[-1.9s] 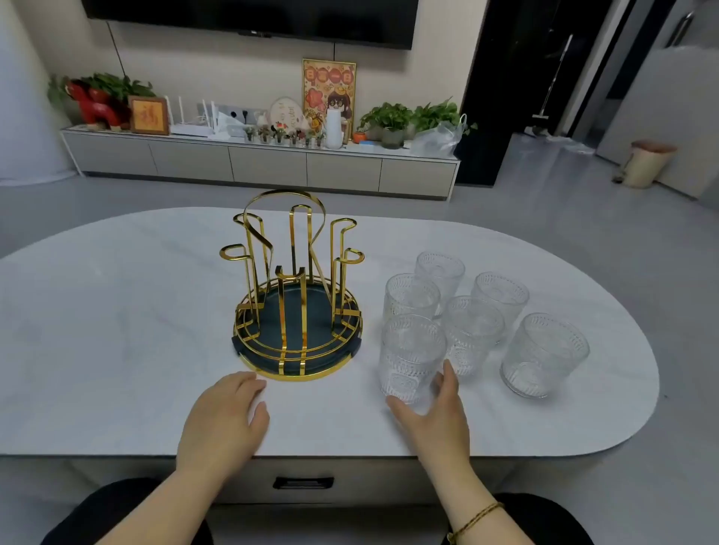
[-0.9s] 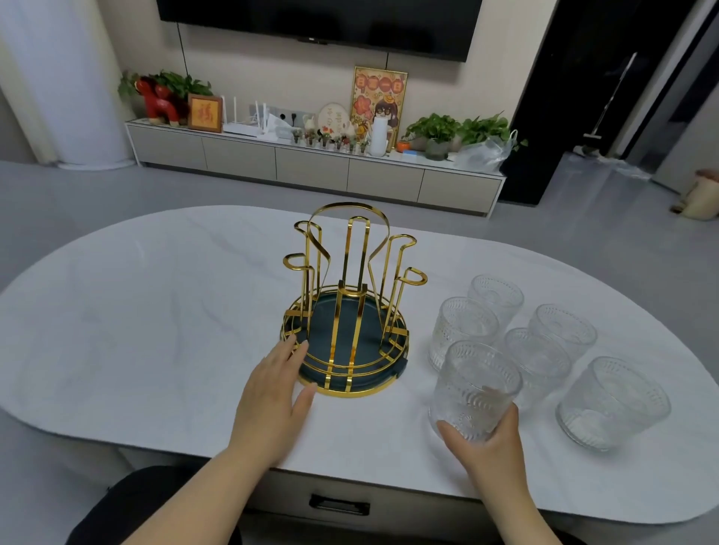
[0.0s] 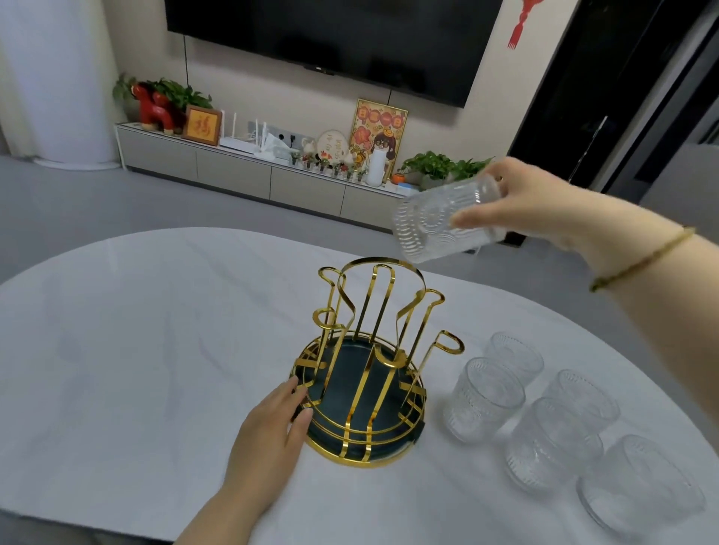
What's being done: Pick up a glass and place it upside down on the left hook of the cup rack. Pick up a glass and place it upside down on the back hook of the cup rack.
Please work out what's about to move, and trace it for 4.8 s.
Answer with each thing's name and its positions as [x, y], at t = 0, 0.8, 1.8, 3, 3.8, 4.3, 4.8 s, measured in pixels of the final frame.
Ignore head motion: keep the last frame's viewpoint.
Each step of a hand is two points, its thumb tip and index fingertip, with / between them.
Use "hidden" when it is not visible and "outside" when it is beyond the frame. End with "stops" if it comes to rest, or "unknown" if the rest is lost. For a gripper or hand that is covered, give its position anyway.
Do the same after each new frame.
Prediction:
clear ribbed glass: [448, 219] [328, 250] [323, 299] stops
clear ribbed glass: [552, 446] [552, 446] [552, 446] [552, 446] [541, 444] [595, 411] [534, 294]
left hand: [307, 401]/[306, 374] [320, 409]/[306, 365] [322, 425]/[308, 369] [356, 477]/[350, 418] [356, 477]/[352, 420] [349, 468]/[343, 415] [326, 433]/[315, 389]
right hand: [441, 219]/[464, 180] [307, 242]/[322, 200] [300, 283]/[314, 243] [511, 467]/[566, 465] [503, 458]/[569, 442] [572, 453]/[618, 391] [527, 303]/[551, 245]

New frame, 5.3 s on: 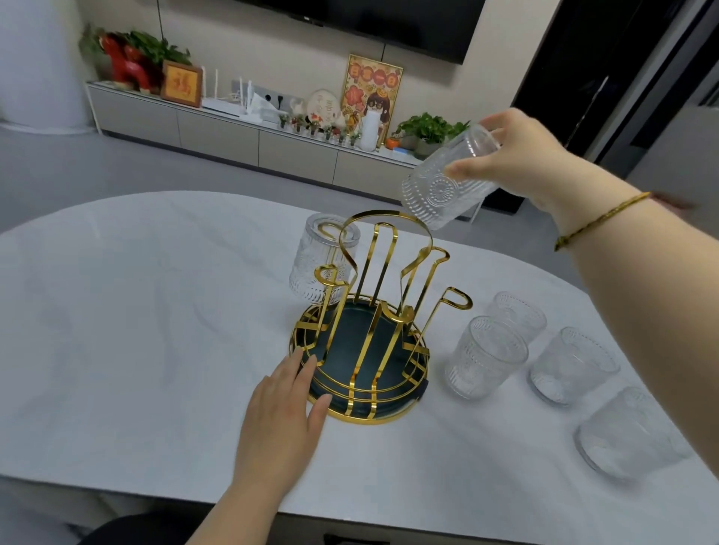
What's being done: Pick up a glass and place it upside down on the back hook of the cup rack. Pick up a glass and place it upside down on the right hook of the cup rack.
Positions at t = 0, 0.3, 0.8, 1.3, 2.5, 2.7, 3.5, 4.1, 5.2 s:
clear ribbed glass: [452, 176] [414, 189] [385, 238] [381, 253] [386, 255] stops
clear ribbed glass: [631, 435] [631, 435] [631, 435] [631, 435] [631, 435] [631, 435] [669, 437] [562, 258] [432, 273]
left hand: [327, 384]/[312, 344] [329, 384]/[311, 342] [330, 383]/[312, 340] [327, 380]/[311, 337] [428, 493]/[414, 462] [426, 480]/[430, 430] [420, 481]/[418, 428] [329, 406]/[319, 356] [317, 402]/[319, 356]
right hand: [439, 166]/[477, 118] [401, 183]/[426, 136] [373, 235]/[379, 192] [367, 249]/[367, 207] [637, 449]/[693, 428] [595, 452]/[684, 448] [626, 442]/[683, 450] [567, 254]/[610, 230] [421, 261]/[443, 223]

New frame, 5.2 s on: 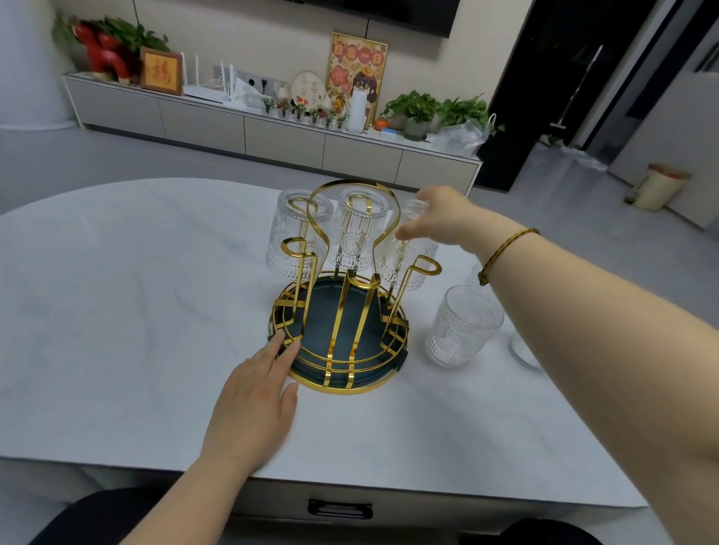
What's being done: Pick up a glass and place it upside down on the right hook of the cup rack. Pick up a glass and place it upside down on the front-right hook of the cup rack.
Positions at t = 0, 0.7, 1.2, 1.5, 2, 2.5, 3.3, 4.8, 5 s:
clear ribbed glass: [463, 326] [463, 326] [463, 326] [463, 326] [462, 325] [507, 312] [442, 259] [421, 297] [421, 297]
left hand: [296, 375]/[297, 331] [295, 376]/[296, 331] [311, 402]/[311, 357] [310, 401]/[309, 357] [321, 396]/[308, 361] [316, 392]/[315, 347] [317, 386]/[315, 339] [403, 438]/[409, 407] [418, 417]/[422, 388]
right hand: [393, 232]/[416, 194] [390, 231]/[418, 198] [491, 327]/[516, 308] [433, 351]/[488, 328] [430, 343]/[481, 335] [487, 347]/[522, 310] [438, 249]/[454, 191] [544, 347]/[554, 333] [551, 362]/[588, 351]

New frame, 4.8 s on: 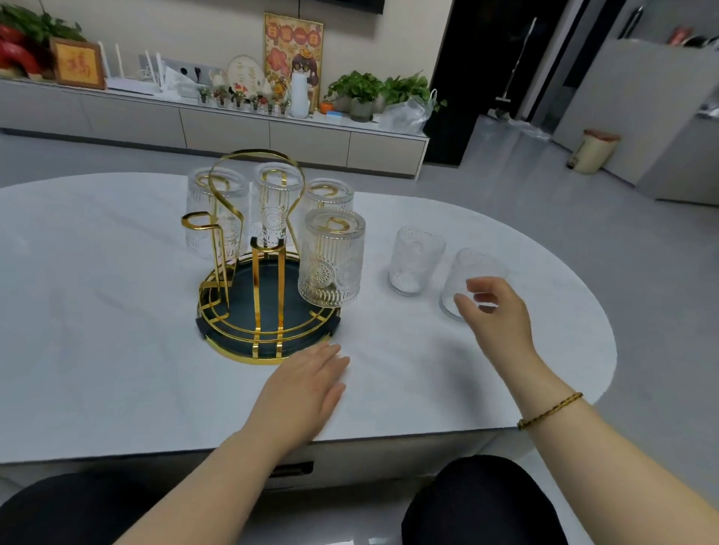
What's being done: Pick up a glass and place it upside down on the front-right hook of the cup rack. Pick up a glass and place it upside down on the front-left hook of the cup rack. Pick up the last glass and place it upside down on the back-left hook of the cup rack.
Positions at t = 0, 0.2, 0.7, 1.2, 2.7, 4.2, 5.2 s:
clear ribbed glass: [472, 282] [472, 282] [474, 282] [491, 284] [259, 248] [270, 278] [270, 278]
clear ribbed glass: [416, 260] [416, 260] [416, 260] [416, 260] [416, 260] [416, 260] [446, 255]
left hand: [335, 396]/[340, 367] [348, 374]/[353, 348] [351, 376]/[348, 358] [347, 373]/[351, 349] [225, 364]/[219, 326] [339, 400]/[342, 373] [337, 395]/[340, 368]
right hand: [454, 294]/[462, 280] [469, 310]/[502, 295] [442, 297]/[490, 287] [462, 303]/[499, 281] [232, 240]/[242, 176] [422, 290]/[446, 272] [431, 280]/[455, 248]

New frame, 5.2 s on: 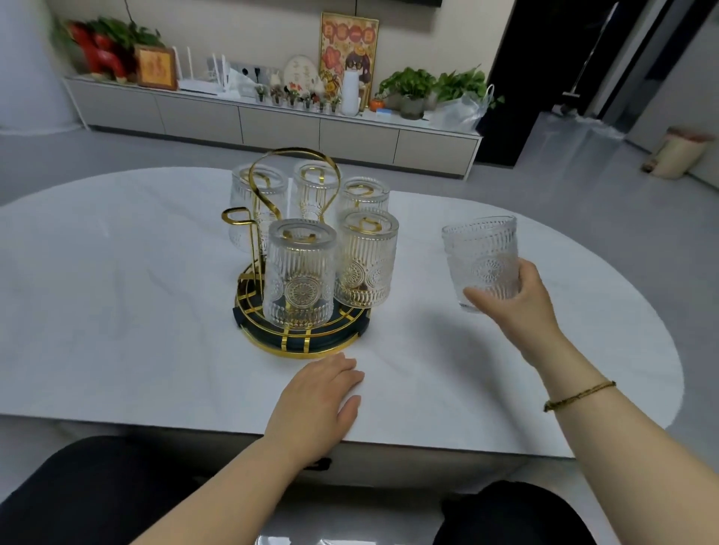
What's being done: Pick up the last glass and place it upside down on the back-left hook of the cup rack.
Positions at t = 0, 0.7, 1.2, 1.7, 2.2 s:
clear ribbed glass: [483, 263] [294, 145] [225, 173] [228, 244] [225, 248]
left hand: [357, 397]/[362, 370] [238, 350]/[241, 310] stops
right hand: [463, 288]/[494, 255] [282, 166]/[323, 78] [204, 159]/[226, 91] [205, 241]/[220, 176] [200, 240]/[216, 186]

